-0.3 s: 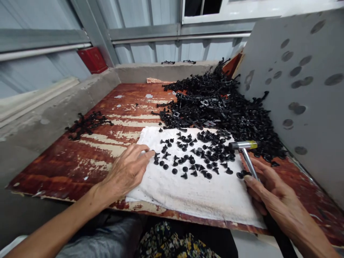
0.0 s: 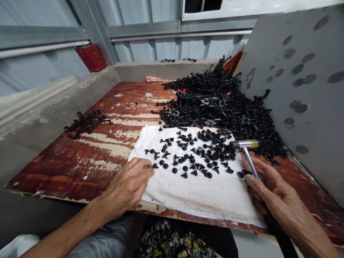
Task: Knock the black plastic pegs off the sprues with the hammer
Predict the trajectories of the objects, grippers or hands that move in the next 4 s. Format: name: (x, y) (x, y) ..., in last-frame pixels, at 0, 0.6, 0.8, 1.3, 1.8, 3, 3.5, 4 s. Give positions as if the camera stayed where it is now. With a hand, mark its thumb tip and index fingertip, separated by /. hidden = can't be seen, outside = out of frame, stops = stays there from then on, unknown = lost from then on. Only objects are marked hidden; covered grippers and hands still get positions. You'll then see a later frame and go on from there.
left hand: (143, 174)/(155, 175) (135, 170)/(152, 163) (134, 162)/(150, 157) (138, 149)/(150, 143) (158, 147)/(169, 149) (167, 151)/(164, 153) (158, 138)/(162, 142) (154, 130)/(158, 133)

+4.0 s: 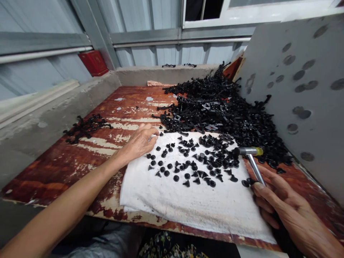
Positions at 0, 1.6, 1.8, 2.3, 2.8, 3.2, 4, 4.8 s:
small hammer with yellow and black tips: (262, 185) (311, 222) (255, 227) (200, 233) (196, 216) (201, 214) stops
black plastic sprue: hidden (182, 168) (202, 208) (161, 227) (149, 180) (139, 182) (125, 178) (123, 176)
left hand: (155, 136)/(158, 138) (182, 174)/(175, 164) (199, 232)/(183, 214) (170, 214)/(169, 225) (157, 185)/(160, 178) (148, 182)/(150, 177) (139, 169)/(133, 179) (137, 170)/(129, 173)
right hand: (250, 180)/(249, 167) (285, 208)/(263, 199) (246, 221)/(234, 217) (189, 230)/(186, 230) (187, 218)/(188, 219) (191, 214)/(190, 215) (191, 214)/(192, 212) (191, 214)/(193, 211)

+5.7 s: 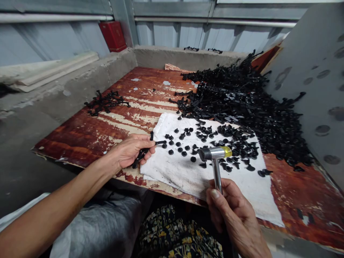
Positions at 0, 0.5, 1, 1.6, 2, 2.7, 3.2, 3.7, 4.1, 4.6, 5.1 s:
small hammer with yellow and black tips: (219, 188) (218, 188) (217, 186) (191, 153) (185, 154) (208, 155) (220, 181) (218, 180) stops
black plastic sprue: (147, 148) (147, 148) (147, 148) (147, 144) (147, 144) (148, 149) (160, 160) stops
left hand: (157, 144)/(152, 147) (158, 145)/(153, 148) (159, 144)/(152, 147) (156, 142)/(151, 144) (154, 144)/(150, 146) (160, 145)/(155, 152) (171, 158)/(166, 164) (171, 157)/(166, 164) (174, 159)/(167, 164) (173, 158)/(165, 163) (174, 159)/(163, 163)
right hand: (211, 186)/(208, 186) (210, 186)/(208, 187) (211, 187)/(205, 187) (197, 165)/(179, 143) (198, 165)/(178, 141) (208, 164)/(197, 140) (218, 183)/(212, 164) (218, 182)/(210, 163) stops

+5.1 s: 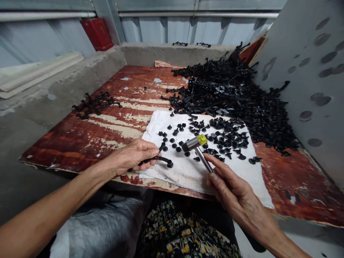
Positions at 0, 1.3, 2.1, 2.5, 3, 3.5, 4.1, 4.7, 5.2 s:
small hammer with yellow and black tips: (211, 171) (212, 172) (212, 172) (212, 172) (212, 172) (212, 172) (199, 159) (198, 165) (204, 169)
left hand: (167, 155)/(157, 160) (167, 152)/(159, 161) (170, 153)/(157, 163) (169, 154)/(158, 163) (169, 153)/(158, 163) (163, 153)/(158, 162) (162, 150)/(152, 159) (162, 157)/(153, 163) (173, 157)/(162, 161)
right hand: (211, 174)/(202, 155) (212, 175)/(203, 156) (214, 175)/(203, 157) (214, 175)/(203, 157) (214, 174)/(203, 156) (214, 175)/(203, 156) (203, 164)/(185, 144) (213, 180)/(189, 153) (210, 176)/(193, 156)

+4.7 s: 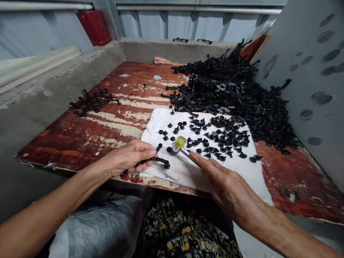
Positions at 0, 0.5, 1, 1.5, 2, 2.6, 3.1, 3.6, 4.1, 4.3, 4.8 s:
small hammer with yellow and black tips: (199, 163) (205, 167) (204, 167) (204, 167) (204, 167) (201, 155) (201, 152) (199, 155) (201, 164) (222, 156) (213, 160)
black plastic sprue: (150, 159) (159, 159) (159, 160) (159, 160) (159, 160) (160, 159) (160, 160) (161, 159) (180, 181) (189, 154) (184, 156)
left hand: (163, 155)/(154, 162) (174, 156)/(163, 160) (174, 156)/(164, 160) (174, 156)/(164, 161) (172, 156)/(164, 161) (171, 157)/(161, 162) (169, 156)/(160, 162) (171, 157)/(162, 162) (183, 171)/(173, 177) (172, 154)/(163, 146) (194, 166)/(181, 167)
right hand: (214, 179)/(190, 152) (212, 175)/(194, 154) (212, 178)/(194, 153) (212, 177)/(194, 154) (212, 176)/(195, 154) (211, 166)/(193, 144) (210, 168)/(192, 140) (209, 172)/(187, 145) (190, 163)/(192, 166) (208, 154)/(208, 162) (201, 158)/(203, 167)

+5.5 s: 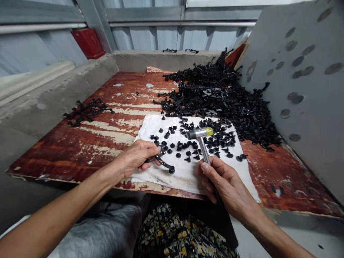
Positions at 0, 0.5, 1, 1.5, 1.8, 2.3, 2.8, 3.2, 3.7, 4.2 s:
small hammer with yellow and black tips: (207, 163) (205, 163) (204, 163) (199, 160) (193, 151) (193, 151) (195, 147) (178, 160) (183, 150) (205, 160)
black plastic sprue: (157, 158) (157, 158) (157, 157) (157, 158) (157, 157) (157, 159) (154, 163) (164, 180) (163, 161) (156, 154)
left hand: (167, 149)/(158, 157) (163, 148)/(158, 157) (162, 149)/(159, 158) (160, 150)/(159, 157) (161, 151)/(159, 156) (161, 151)/(159, 158) (164, 156)/(156, 164) (170, 173)/(165, 185) (175, 156)/(163, 157) (164, 149)/(159, 153)
right hand: (200, 162)/(200, 173) (199, 162)/(201, 175) (198, 162)/(201, 175) (201, 165)/(189, 148) (201, 163)/(183, 142) (201, 164)/(180, 141) (187, 153)/(181, 147) (170, 165)/(176, 168) (176, 149)/(180, 158) (199, 160)/(199, 166)

